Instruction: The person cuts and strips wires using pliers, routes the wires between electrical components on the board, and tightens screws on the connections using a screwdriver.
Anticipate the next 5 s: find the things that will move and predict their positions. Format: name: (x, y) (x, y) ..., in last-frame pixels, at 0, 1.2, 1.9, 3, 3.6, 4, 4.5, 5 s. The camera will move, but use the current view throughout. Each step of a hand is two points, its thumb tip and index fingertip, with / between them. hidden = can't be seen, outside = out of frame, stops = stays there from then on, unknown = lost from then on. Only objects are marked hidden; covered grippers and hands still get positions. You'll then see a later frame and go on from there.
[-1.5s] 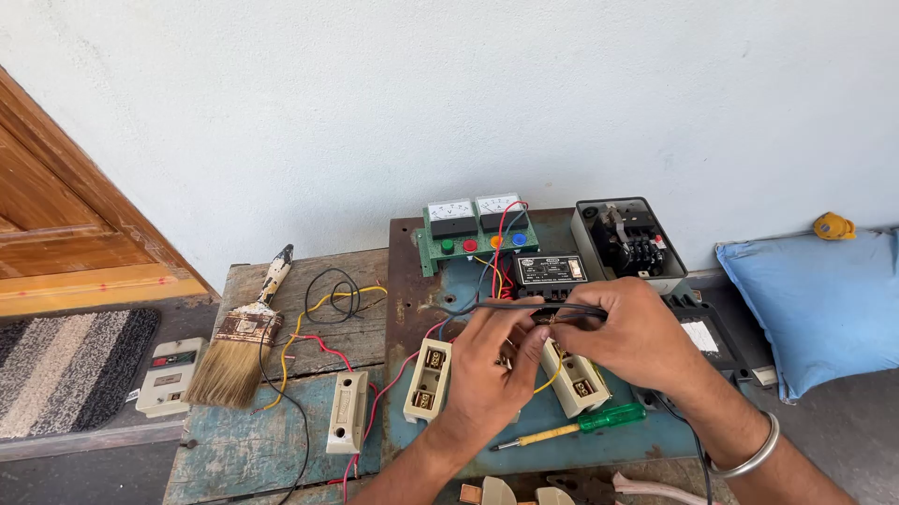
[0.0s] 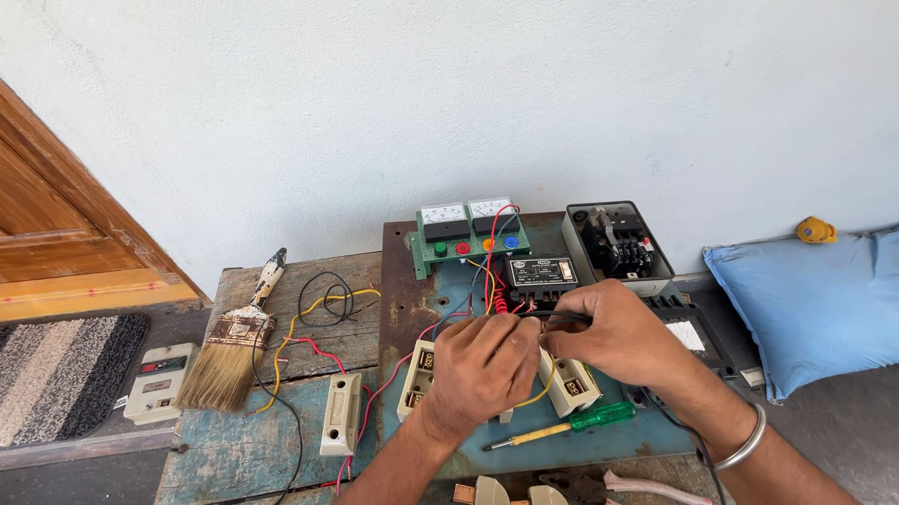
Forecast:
thick black wire: (667, 412) (642, 416) (644, 339) (621, 288) (613, 379) (577, 425) (546, 457) (528, 461)
yellow meter wire: (541, 393) (522, 379) (484, 283) (475, 323) (490, 385) (487, 339) (484, 287) (467, 333)
left hand: (532, 335)/(533, 323) (538, 312)/(535, 315) (512, 335)/(509, 344) (470, 352)/(480, 357) (481, 299)/(486, 300) (500, 303)/(505, 305) (541, 331)/(534, 329) (547, 342)/(545, 336)
right hand: (549, 340)/(562, 347) (559, 317)/(553, 332) (664, 225)/(645, 241) (665, 186)/(630, 199) (672, 293)/(648, 299) (608, 327)/(618, 299) (567, 327)/(565, 294) (559, 334)/(559, 319)

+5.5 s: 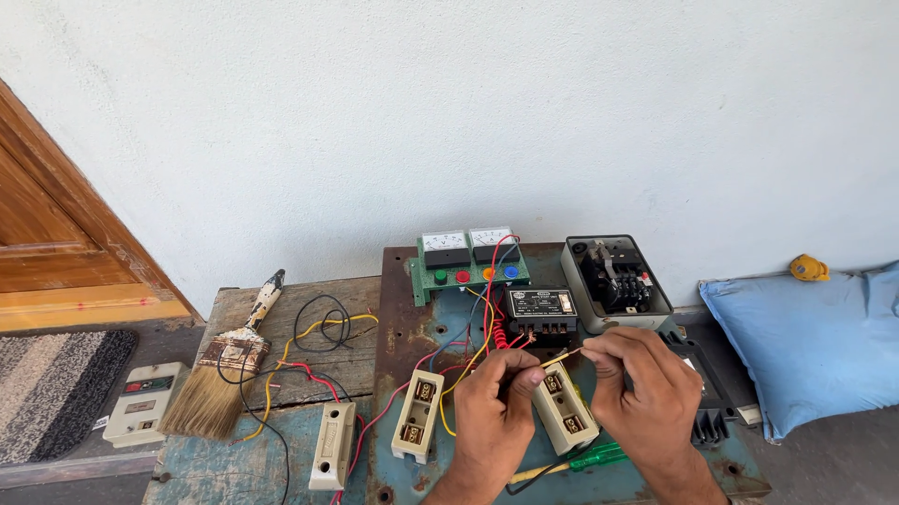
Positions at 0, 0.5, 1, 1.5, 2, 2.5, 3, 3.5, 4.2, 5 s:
thick black wire: (520, 487) (578, 498) (573, 498) (585, 467) outside (526, 499) outside outside (512, 500) hidden
yellow meter wire: (464, 372) (463, 383) (476, 359) (453, 379) (477, 363) (479, 358) (464, 389) (451, 385) (488, 358) (467, 384)
left hand: (536, 367)/(534, 366) (551, 376)/(553, 361) (541, 371)/(551, 367) (560, 407)/(556, 401) (557, 376)/(562, 381) (550, 388)/(557, 387) (584, 442)/(584, 449) (545, 431)/(548, 412) (558, 382)/(561, 391) (579, 429)/(596, 410)
right hand: (594, 348)/(594, 344) (576, 364)/(586, 355) (566, 366)/(571, 360) (567, 385)/(563, 378) (579, 391)/(576, 385) (572, 379)/(569, 396) (594, 423)/(592, 427) (585, 409)/(572, 392) (623, 460)/(620, 433) outside

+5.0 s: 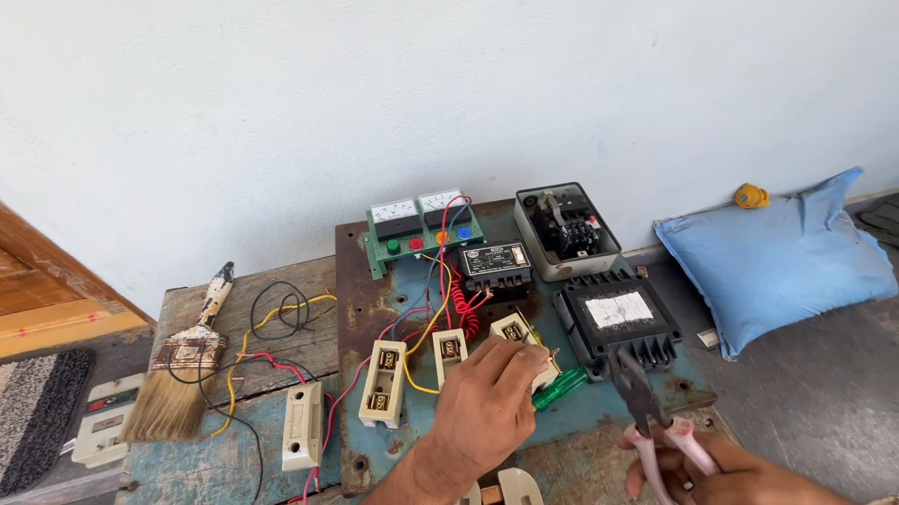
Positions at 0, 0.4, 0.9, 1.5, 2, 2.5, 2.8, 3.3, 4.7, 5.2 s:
pink-handled pliers: (657, 432) (667, 360) (649, 343) (650, 340) (650, 340) (644, 314) (650, 284) (667, 383) (675, 402) (678, 402)
thick black wire: hidden hidden hidden hidden hidden (491, 432) (499, 450) hidden hidden hidden
yellow meter wire: (416, 346) (402, 324) (400, 320) (398, 320) (395, 321) (424, 342) (439, 331) (395, 320) stops
left hand: (527, 373)/(539, 352) (535, 356)/(542, 328) (535, 346)/(543, 326) (535, 339)/(540, 322) (533, 345)/(542, 325) (538, 329)/(542, 341) (546, 332)/(551, 343) (531, 367)/(540, 342) (558, 375)/(562, 371) (565, 380)/(568, 381)
right hand: (682, 477)/(648, 447) (720, 408)/(670, 373) (694, 385)/(636, 331) (701, 374)/(655, 335) (705, 368)/(659, 336) (686, 311)/(680, 272) (666, 241)/(681, 232) (713, 425)/(667, 406) (739, 454)/(668, 423) (750, 453)/(680, 427)

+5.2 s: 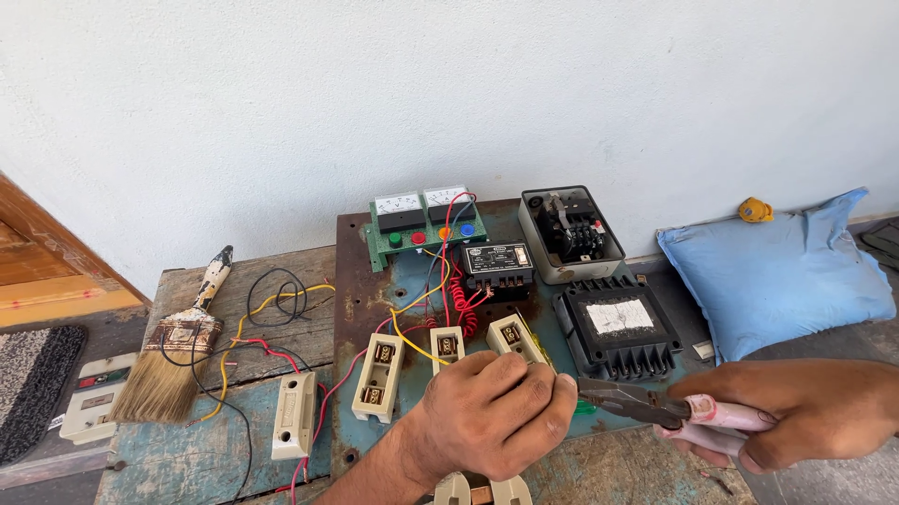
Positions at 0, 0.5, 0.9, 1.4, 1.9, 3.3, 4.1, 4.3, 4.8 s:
green-handled screwdriver: (582, 408) (582, 408) (582, 408) (582, 408) (582, 408) (582, 408) (536, 389) (551, 391) (629, 267)
pink-handled pliers: (681, 415) (637, 347) (659, 328) (663, 415) (663, 419) (625, 470) (606, 454) stops
thick black wire: hidden (479, 456) (472, 476) hidden hidden (487, 451) (379, 449) (311, 400) (337, 318)
yellow meter wire: (396, 314) (421, 341) (420, 347) (406, 336) (400, 334) (409, 348) (419, 342) (416, 345) (435, 262)
left hand: (568, 386)/(571, 388) (532, 335)/(534, 351) (530, 347)/(531, 344) (534, 386)/(551, 366) (536, 395)/(552, 380) (512, 330)/(511, 327) (428, 295)/(441, 292) (418, 296)/(423, 292) (473, 309)/(485, 305)
right hand: (753, 472)/(681, 440) (681, 374)/(665, 314) (682, 365)/(655, 310) (719, 461)/(654, 455) (715, 471)/(652, 437) (651, 469)/(628, 433) (572, 421)/(572, 391) (604, 421)/(603, 404) (739, 259)/(688, 270)

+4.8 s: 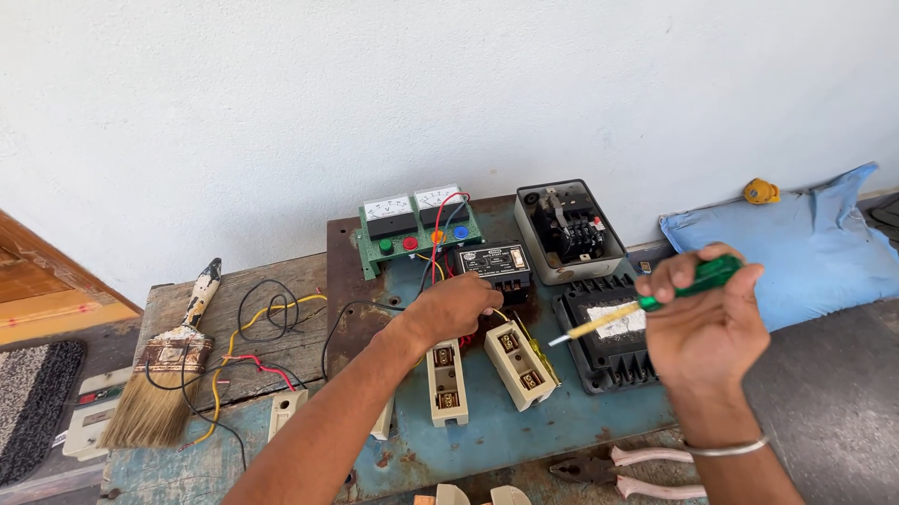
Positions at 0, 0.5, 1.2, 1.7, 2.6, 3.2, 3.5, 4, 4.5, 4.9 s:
green-handled screwdriver: (639, 304) (514, 250) (443, 223) (451, 262) (516, 276) (495, 275) (492, 267) (528, 281) (540, 288) (533, 281)
yellow meter wire: (431, 269) (400, 316) (410, 316) (403, 318) (400, 321) stops
left hand: (473, 317)/(486, 313) (483, 316)/(491, 319) (483, 326)/(494, 325) (479, 331)/(493, 329) (481, 334)/(493, 332) (486, 333)/(497, 330) stops
right hand: (756, 264)/(701, 277) (664, 246)/(619, 275) (557, 371)/(563, 364) (522, 385)/(548, 358) (646, 222)/(624, 270) (617, 223)/(601, 270) (587, 213)/(569, 256) (498, 250)/(528, 249) (521, 220)/(506, 226) (502, 252)/(512, 246)

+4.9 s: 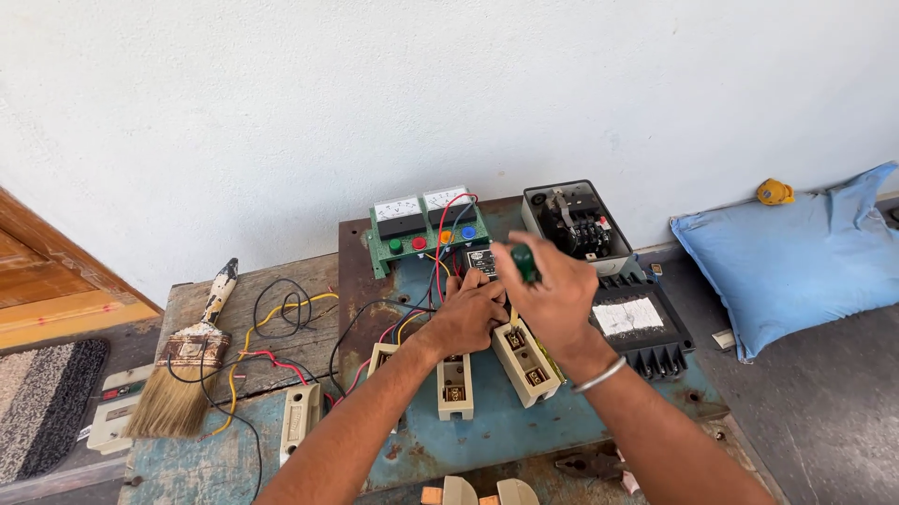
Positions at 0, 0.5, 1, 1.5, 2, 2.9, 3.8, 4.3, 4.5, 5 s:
green-handled screwdriver: (521, 274) (548, 277) (514, 280) (531, 285) (526, 286) (503, 284) (527, 284) (549, 295) stops
right hand: (503, 252)/(513, 247) (530, 226)/(539, 250) (499, 216)/(531, 250) (533, 227)/(554, 264) (534, 228)/(549, 276) (490, 220)/(514, 258) (535, 203)/(541, 247) (578, 223)/(585, 267) stops

